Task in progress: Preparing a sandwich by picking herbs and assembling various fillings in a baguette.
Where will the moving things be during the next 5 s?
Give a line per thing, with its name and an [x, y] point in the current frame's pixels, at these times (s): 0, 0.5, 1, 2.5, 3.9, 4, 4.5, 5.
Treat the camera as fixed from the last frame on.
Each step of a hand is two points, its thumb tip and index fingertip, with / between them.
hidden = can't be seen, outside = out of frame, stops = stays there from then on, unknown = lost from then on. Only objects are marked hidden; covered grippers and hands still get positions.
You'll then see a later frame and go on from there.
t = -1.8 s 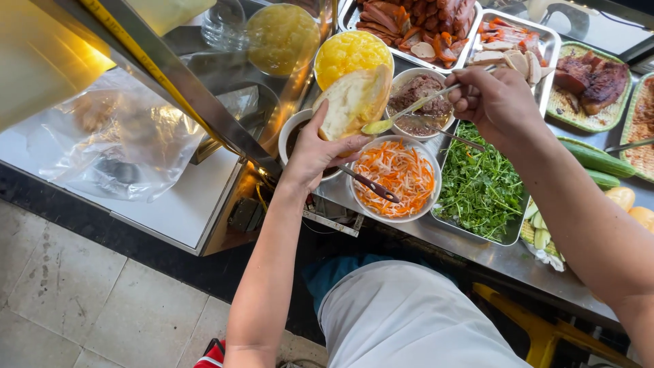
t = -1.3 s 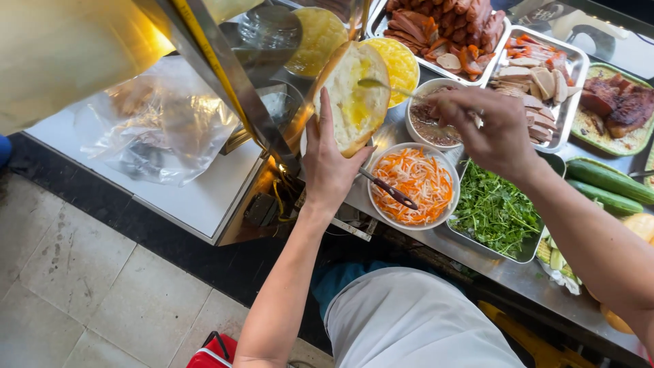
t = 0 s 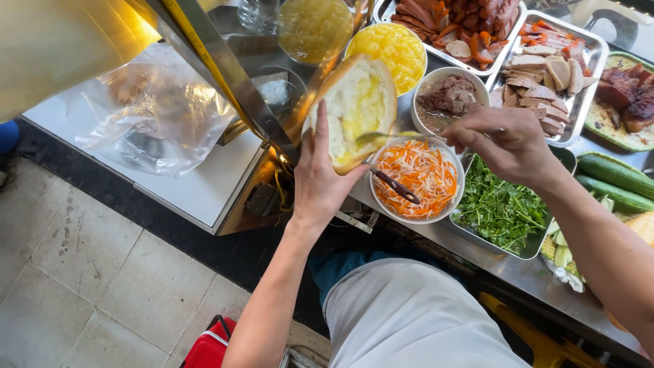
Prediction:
split baguette: [353, 112] [361, 115] [366, 120] [356, 160] [354, 147] [354, 145] [352, 140] [365, 133]
metal butter spoon: [407, 135] [464, 72] [450, 57] hidden [395, 90] [395, 90] [395, 90] hidden
thin metal pâté spoon: [475, 141] [475, 141] hidden hidden [432, 123] [434, 122] [424, 118] [459, 118]
left hand: [367, 172]/[319, 103] [371, 174]/[329, 111] [379, 173]/[337, 105] [382, 207]/[325, 160] [374, 188]/[330, 139] [372, 186]/[331, 136] [370, 179]/[333, 132] [380, 175]/[343, 122]
right hand: [458, 138]/[447, 140] [515, 67]/[499, 71] [461, 45]/[455, 50] [513, 176]/[512, 166] [429, 119]/[423, 120] [435, 117]/[426, 117] [429, 113]/[419, 113] [473, 116]/[460, 111]

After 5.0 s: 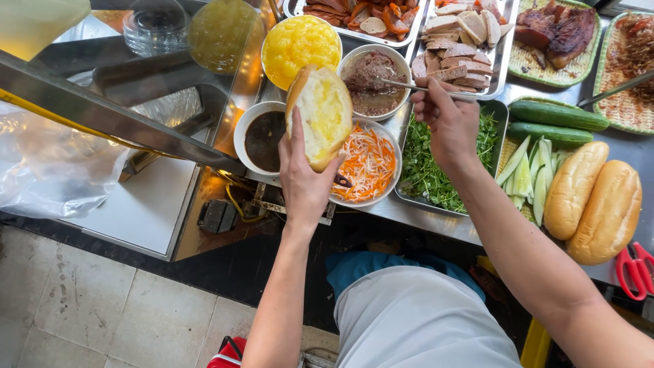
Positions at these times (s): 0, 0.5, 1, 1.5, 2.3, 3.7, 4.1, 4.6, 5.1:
split baguette: [320, 116] [370, 95] [353, 112] [375, 112] [425, 151] [462, 130] [465, 138] [463, 146] [451, 140]
thin metal pâté spoon: [414, 87] [423, 154] [424, 97] [479, 123] hidden [449, 80] stops
metal tongs: hidden hidden hidden hidden [628, 196] [581, 158] [574, 190] [567, 189] [517, 173]
cucumber strip: hidden hidden hidden hidden hidden [496, 133] [480, 129] [475, 138] [458, 134]
left hand: [344, 157]/[294, 108] [393, 154]/[333, 87] [370, 171]/[318, 116] [389, 170]/[341, 109] [421, 214]/[395, 146] [452, 175]/[443, 119] [460, 182]/[443, 121] [458, 189]/[442, 130] [463, 185]/[427, 131]
right hand: [433, 83]/[420, 79] [445, 170]/[435, 160] [445, 119]/[435, 111] [485, 138]/[478, 125] [582, 216]/[605, 212] [571, 198]/[584, 175] [546, 206]/[557, 190] [540, 204]/[545, 191] [493, 207]/[504, 185]

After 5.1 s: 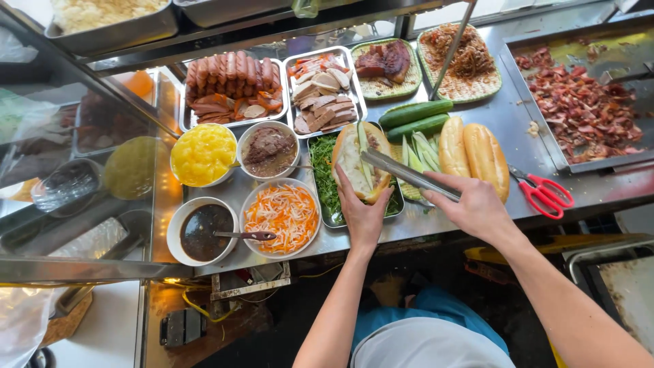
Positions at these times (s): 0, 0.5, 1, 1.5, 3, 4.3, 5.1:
split baguette: [362, 162] [298, 175] [218, 202] [258, 145] [273, 125] [230, 156] [223, 179]
metal tongs: [407, 174] [323, 103] [258, 100] [292, 110] [391, 99] [273, 88] [269, 158]
cucumber strip: [364, 153] [300, 166] [219, 192] [265, 148] [262, 86] [210, 123] [196, 141]
orange-edged meat slices: hidden hidden [230, 107] [244, 118] [280, 126] [240, 156] [235, 179]
pale pork roll slice: hidden hidden hidden hidden [366, 105] [234, 165] [237, 196]
pink sausage strip: hidden hidden hidden hidden hidden [241, 88] [212, 191]
left hand: [395, 192]/[338, 165] [346, 204]/[269, 190] [266, 210]/[191, 218] [296, 165]/[229, 155] [310, 159]/[242, 137] [271, 175]/[204, 172] [285, 202]/[191, 208]
right hand: [429, 199]/[426, 174] [341, 113]/[331, 97] [272, 102]/[259, 97] [320, 129]/[312, 106] [410, 104]/[400, 91] [285, 95]/[278, 85] [307, 176]/[286, 150]

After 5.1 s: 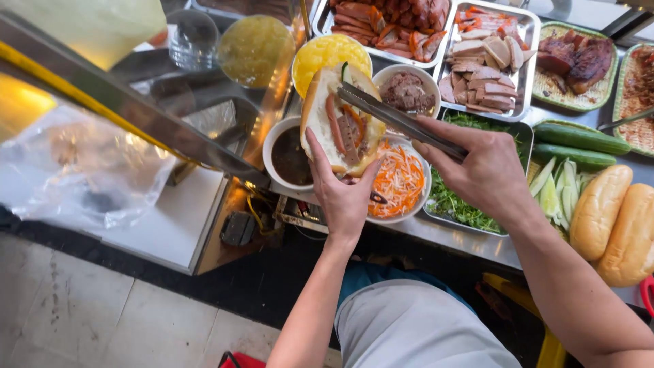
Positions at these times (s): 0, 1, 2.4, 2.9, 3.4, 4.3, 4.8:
split baguette: [344, 118] [305, 203] [347, 175] [354, 178] [354, 176] [304, 213] [295, 242]
metal tongs: [399, 121] [405, 203] [465, 216] [404, 245] [405, 261] [511, 218] [507, 258]
sauce ladle with brown handle: [372, 195] [372, 195] [372, 195] [372, 195] [372, 195] [372, 195] [349, 179]
cucumber strip: [343, 73] [307, 164] [352, 141] [357, 140] [357, 141] [306, 171] [294, 200]
orange-edged meat slices: [355, 123] [315, 206] hidden hidden hidden hidden hidden
pale pork roll slice: [347, 138] [309, 216] [348, 190] hidden hidden hidden hidden
pink sausage strip: [334, 123] [298, 207] [339, 179] [344, 174] [342, 174] [293, 211] [284, 240]
bunch of pickled carrot and daikon shreds: hidden [375, 171] [358, 167] [359, 177] [358, 179] [310, 216] [300, 241]
left hand: [383, 165]/[305, 128] [340, 244]/[270, 209] [373, 221]/[315, 179] [386, 221]/[320, 183] [387, 222]/[319, 181] [342, 267]/[270, 228] [329, 291]/[262, 252]
right hand: [424, 153]/[418, 121] [431, 211]/[424, 189] [490, 232]/[495, 208] [439, 262]/[444, 226] [448, 274]/[443, 242] [488, 229]/[504, 211] [361, 185]/[361, 172]

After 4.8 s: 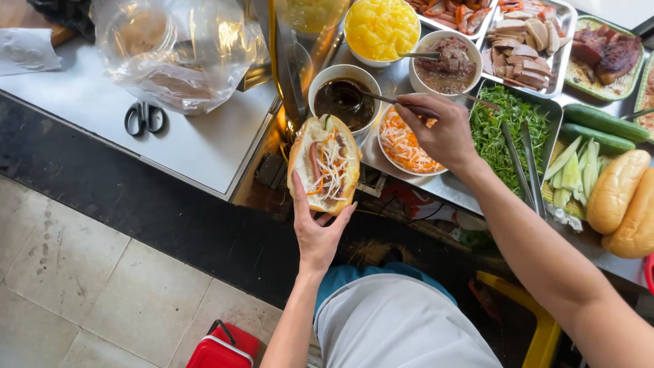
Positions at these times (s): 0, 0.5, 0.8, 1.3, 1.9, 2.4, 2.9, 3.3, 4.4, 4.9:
split baguette: [325, 164] [323, 165] [344, 129] [393, 114] [367, 98] [361, 133] [357, 108] [371, 97] [414, 96] [587, 177]
sauce ladle with brown handle: [386, 99] [394, 94] [444, 101] [504, 100] [510, 114] [470, 74] [492, 57] [469, 63] [496, 89] [474, 73]
cucumber strip: [326, 123] [324, 128] [331, 114] [345, 87] [366, 45] [360, 91] [356, 66] [378, 61] [442, 45] hidden
pink sausage strip: [314, 162] [314, 164] [333, 128] [382, 109] [354, 89] [350, 129] [346, 103] [361, 90] [404, 84] [581, 162]
bunch of pickled carrot and daikon shreds: [330, 164] [328, 167] [349, 131] [400, 116] [374, 108] [366, 135] [361, 107] [375, 97] [416, 102] [587, 182]
left hand: [356, 210]/[291, 173] [355, 208]/[295, 172] [375, 170]/[311, 135] [426, 154]/[356, 107] [405, 141]/[334, 99] [398, 176]/[329, 138] [387, 150]/[327, 114] [398, 148]/[339, 97] [420, 162]/[371, 89] [564, 243]/[547, 150]
right hand: [392, 111]/[394, 97] [444, 84]/[441, 81] [516, 95]/[507, 87] [576, 125]/[569, 113] [579, 167]/[580, 154] [464, 100]/[463, 92] [536, 75]/[529, 66] [523, 103]/[520, 88] [452, 126]/[477, 103] [613, 218]/[586, 191]

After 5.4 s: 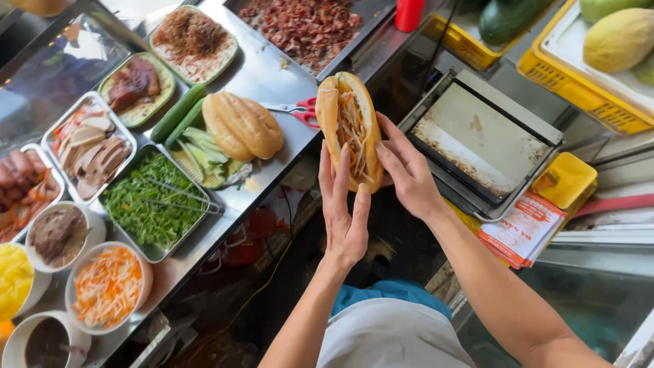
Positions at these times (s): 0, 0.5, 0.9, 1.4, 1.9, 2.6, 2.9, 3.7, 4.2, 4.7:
split baguette: [349, 131] [322, 47] [398, 37] [482, 99] [454, 104] [414, 76] hidden hidden hidden hidden
bunch of pickled carrot and daikon shreds: [352, 128] [333, 51] hidden hidden hidden hidden hidden hidden hidden hidden
metal sandwich press lid with black handle: [480, 138] [480, 138] [480, 138] [480, 138] outside outside outside [444, 123] stops
whole golden baguette: [251, 125] [251, 125] [251, 125] [251, 125] [251, 125] [251, 125] [251, 125] [251, 125] [251, 125] [257, 163]
left hand: [363, 189]/[344, 148] [316, 59]/[312, 49] [403, 41]/[393, 27] [462, 43]/[441, 43] [419, 51]/[408, 49] [405, 34]/[399, 35] [397, 91]/[385, 87] [185, 180]/[179, 175] [191, 198]/[130, 207] [236, 153]/[196, 147]
right hand: [382, 149]/[376, 115] [336, 76]/[356, 42] [405, 74]/[424, 53] [485, 125]/[495, 115] [466, 119]/[470, 116] [418, 70]/[424, 72] [423, 92]/[420, 98] [262, 149]/[258, 147] [252, 186]/[248, 183] [284, 153]/[279, 148]

